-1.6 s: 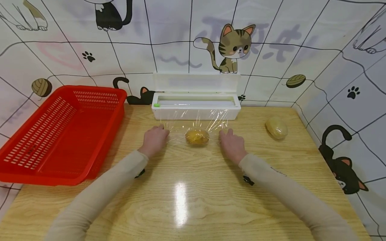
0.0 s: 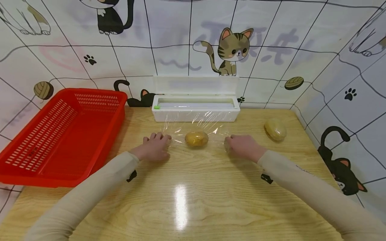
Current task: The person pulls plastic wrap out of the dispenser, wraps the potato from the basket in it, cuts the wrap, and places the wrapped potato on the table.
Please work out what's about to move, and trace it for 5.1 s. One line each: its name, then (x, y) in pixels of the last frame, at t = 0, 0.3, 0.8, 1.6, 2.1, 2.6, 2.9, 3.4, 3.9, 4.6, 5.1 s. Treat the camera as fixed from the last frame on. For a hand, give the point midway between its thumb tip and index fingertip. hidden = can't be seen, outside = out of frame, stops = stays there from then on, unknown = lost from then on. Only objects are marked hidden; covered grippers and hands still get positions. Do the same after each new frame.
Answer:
yellow-brown potato: (197, 139) (197, 139) (196, 142) (195, 138) (195, 135) (198, 132) (197, 131) (196, 129) (197, 126) (196, 127) (191, 128)
clear plastic wrap sheet: (197, 131) (196, 133) (195, 133) (194, 131) (194, 129) (198, 127) (197, 127) (196, 124) (196, 122) (195, 123) (173, 129)
left hand: (172, 147) (173, 145) (189, 145) (189, 139) (191, 134) (198, 130) (198, 129) (197, 126) (195, 126) (187, 119) (162, 110)
right hand: (232, 144) (221, 142) (205, 145) (202, 139) (202, 136) (203, 132) (203, 132) (201, 130) (202, 127) (204, 127) (188, 119)

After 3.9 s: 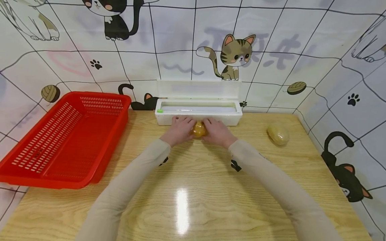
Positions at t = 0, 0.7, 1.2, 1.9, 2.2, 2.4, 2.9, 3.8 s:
clear plastic wrap sheet: (199, 126) (198, 127) (176, 132) stops
green slide cutter: (160, 111) (160, 111) (160, 111) hidden hidden hidden (165, 111) (169, 111)
left hand: (198, 130) (190, 122) (165, 113) (164, 112) stops
right hand: (204, 130) (206, 130) (191, 122) (162, 115) (164, 112) (166, 111) (171, 111) (175, 111)

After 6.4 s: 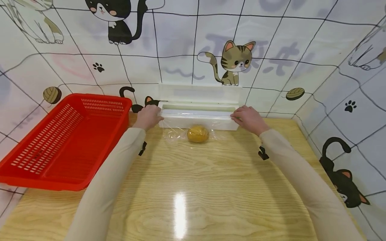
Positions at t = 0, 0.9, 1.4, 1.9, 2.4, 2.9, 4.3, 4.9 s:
left hand: (164, 118) (164, 119) (162, 119) (164, 120) (169, 122) (170, 126) (176, 119) (183, 127)
right hand: (234, 118) (236, 119) (238, 118) (231, 120) (229, 124) (218, 125) (223, 126) (221, 131)

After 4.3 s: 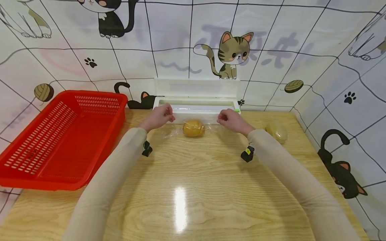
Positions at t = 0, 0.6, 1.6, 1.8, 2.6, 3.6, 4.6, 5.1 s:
yellow-brown potato: (194, 129) (194, 129) (194, 129) (194, 129) (194, 129) (195, 137) (197, 140) (197, 141)
clear plastic wrap sheet: (194, 125) (194, 127) (192, 127) (193, 128) (194, 128) (198, 139) (202, 145) (202, 144)
left hand: (173, 115) (180, 123) (179, 127) (179, 128) (180, 124) (196, 129) (200, 131) (201, 131)
right hand: (221, 121) (219, 126) (214, 132) (211, 134) (212, 129) (204, 145) (207, 149) (208, 147)

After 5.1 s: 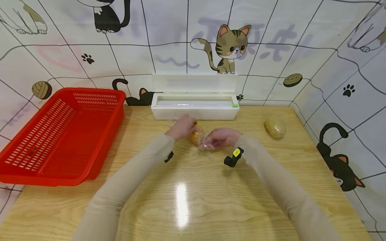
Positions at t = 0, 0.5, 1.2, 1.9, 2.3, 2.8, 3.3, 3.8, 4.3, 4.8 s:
right hand: (207, 143) (214, 138) (204, 142) (203, 139) (200, 134) (201, 136) (207, 145) (202, 142) (200, 141) (198, 135)

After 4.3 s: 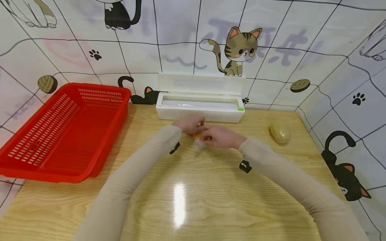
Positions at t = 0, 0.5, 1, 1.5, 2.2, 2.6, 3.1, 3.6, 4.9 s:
clear plastic wrap sheet: (198, 141) (199, 137) (206, 138) (204, 135) (202, 135) (205, 133) (203, 133) (201, 132) (186, 138)
left hand: (205, 129) (205, 129) (207, 129) (205, 129) (203, 132) (205, 131) (205, 131) (201, 132) (189, 137)
right hand: (205, 143) (204, 136) (212, 126) (209, 134) (212, 135) (213, 140) (209, 135) (207, 132) (202, 133)

